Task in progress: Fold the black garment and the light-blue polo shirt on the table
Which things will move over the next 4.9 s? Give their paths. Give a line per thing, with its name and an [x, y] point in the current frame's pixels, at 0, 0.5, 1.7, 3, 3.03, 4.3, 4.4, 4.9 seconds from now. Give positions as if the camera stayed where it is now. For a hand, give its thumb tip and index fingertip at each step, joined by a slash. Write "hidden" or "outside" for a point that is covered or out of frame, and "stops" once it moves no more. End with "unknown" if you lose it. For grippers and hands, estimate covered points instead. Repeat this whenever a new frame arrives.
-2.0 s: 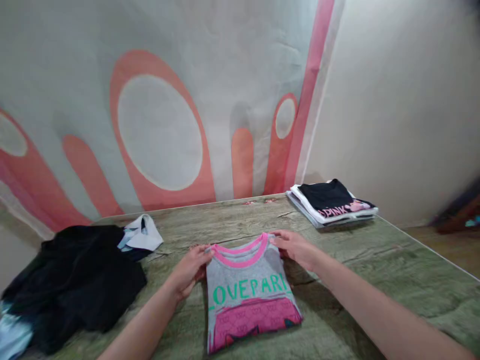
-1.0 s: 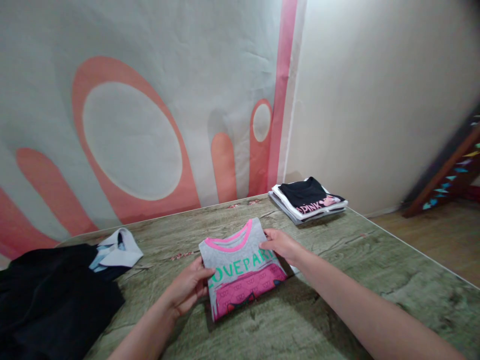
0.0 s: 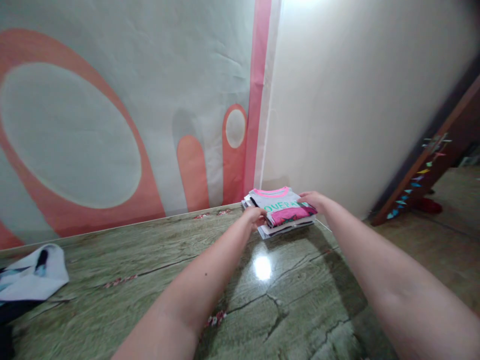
black T-shirt: [5, 340] [5, 340] [5, 340] outside outside outside outside outside
left hand: [269, 201]/[269, 203] [270, 214]/[258, 197] outside outside outside [68, 359]/[89, 340] outside/[98, 357] [58, 352]/[73, 329]
right hand: [294, 199]/[296, 197] [295, 202]/[297, 199] [230, 255]/[227, 254] [200, 286]/[194, 277] [200, 286]/[194, 278] [225, 270]/[218, 265] [223, 275]/[219, 267] [192, 324]/[184, 328]

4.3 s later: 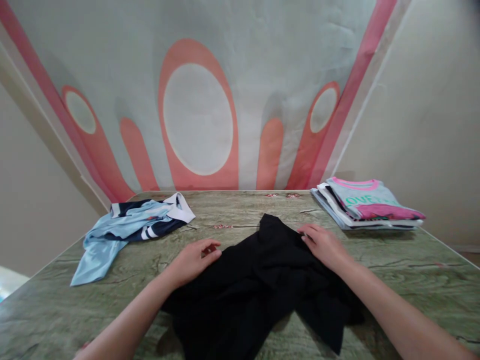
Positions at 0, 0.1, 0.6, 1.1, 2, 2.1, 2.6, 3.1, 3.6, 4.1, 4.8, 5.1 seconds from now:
black T-shirt: [259, 280] [262, 281] [244, 273] [247, 283] [240, 281] [237, 279] [247, 275] [260, 255] [256, 255] [262, 271] [271, 280] [265, 274]
left hand: [220, 251]/[222, 247] [228, 263]/[228, 259] [214, 245]/[215, 237] [250, 269]/[237, 266] [196, 222]/[195, 223] [181, 219]/[178, 223] [218, 242]/[220, 239] [227, 247]/[225, 231] [191, 285]/[181, 294] [180, 296]/[174, 301] [187, 286]/[191, 287] [233, 248]/[233, 231]
right hand: [306, 236]/[298, 232] [304, 240]/[298, 233] [295, 262]/[288, 263] [309, 239]/[296, 234] [312, 228]/[311, 220] [315, 228]/[309, 222] [292, 250]/[283, 244] [320, 234]/[303, 228] [326, 300]/[301, 294] [380, 323]/[365, 327] [382, 300]/[372, 310] [293, 251]/[285, 233]

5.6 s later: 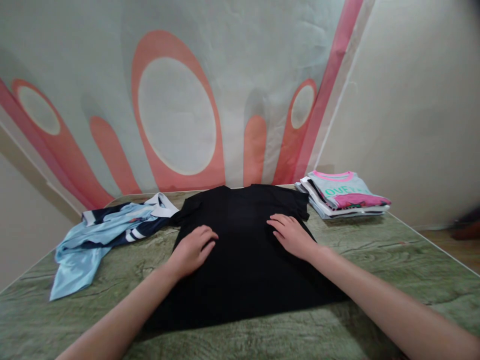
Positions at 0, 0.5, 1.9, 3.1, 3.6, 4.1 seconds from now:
black T-shirt: [246, 250] [245, 249] [246, 246] [247, 242] [254, 237] [256, 235]
left hand: [215, 242]/[220, 238] [195, 317]/[215, 305] [230, 302]/[234, 267] [155, 297]/[165, 277] [167, 255]/[163, 258] [188, 242]/[199, 245]
right hand: [274, 231]/[267, 223] [293, 301]/[281, 296] [274, 301]/[261, 267] [342, 270]/[334, 256] unknown

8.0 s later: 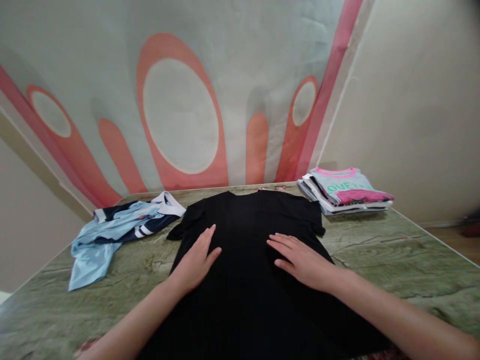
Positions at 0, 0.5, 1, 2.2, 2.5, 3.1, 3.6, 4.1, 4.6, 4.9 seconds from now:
black T-shirt: [251, 265] [248, 271] [244, 260] [247, 263] [248, 262] [245, 263] [249, 259] [247, 253] [239, 247] [231, 249]
left hand: [220, 249]/[218, 230] [203, 289]/[207, 258] [217, 200]/[215, 196] [236, 206]/[238, 202] [236, 209]/[234, 199] [223, 206]/[220, 197] [222, 226]/[220, 212] [257, 204]/[247, 197] [281, 232]/[278, 231] [269, 294]/[271, 281]
right hand: [279, 261]/[268, 242] [299, 279]/[286, 256] [270, 198]/[271, 198] [259, 203]/[254, 199] [259, 205]/[259, 196] [273, 199]/[273, 194] [293, 213]/[293, 202] [299, 234]/[298, 224] [294, 229]/[278, 229] [300, 213]/[287, 211]

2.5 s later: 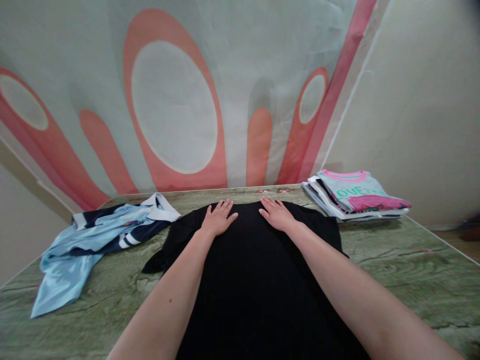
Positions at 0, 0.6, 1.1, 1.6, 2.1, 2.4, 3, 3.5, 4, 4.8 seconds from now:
black T-shirt: [249, 275] [246, 276] [251, 273] [249, 267] [243, 264] [231, 265] [260, 282] [283, 319] [261, 272] [254, 261]
left hand: [237, 214]/[234, 203] [222, 210]/[218, 201] [221, 234]/[218, 218] [260, 210]/[248, 201] [291, 246]/[285, 243] [278, 325]/[279, 305] [187, 270]/[202, 236] [183, 251]/[193, 228] [203, 217]/[204, 215] [173, 312]/[165, 301]
right hand: [261, 210]/[261, 200] [277, 204]/[277, 198] [300, 220]/[299, 208] [309, 246]/[306, 233] [305, 242]/[287, 241] [308, 220]/[293, 218] [341, 236]/[326, 234] [369, 240]/[348, 231] [309, 193]/[309, 195] [328, 255]/[326, 249]

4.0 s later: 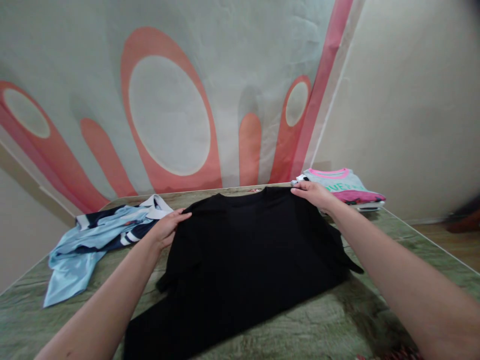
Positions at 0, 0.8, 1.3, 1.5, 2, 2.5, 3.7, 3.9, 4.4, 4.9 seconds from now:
black T-shirt: [247, 260] [241, 251] [240, 251] [238, 255] [245, 267] stops
left hand: [197, 214]/[198, 213] [170, 295]/[163, 287] [170, 288]/[175, 270] [167, 284]/[174, 269] [192, 253]/[197, 248] [229, 214]/[232, 206] [235, 238]/[242, 228] [236, 249]/[246, 239] [237, 252]/[247, 243] [199, 304]/[209, 297]
right hand: [291, 191]/[292, 192] [307, 244]/[308, 240] [306, 264]/[300, 249] [318, 240]/[308, 231] [309, 237]/[304, 232] [260, 209]/[259, 201] [272, 227]/[265, 217] unknown

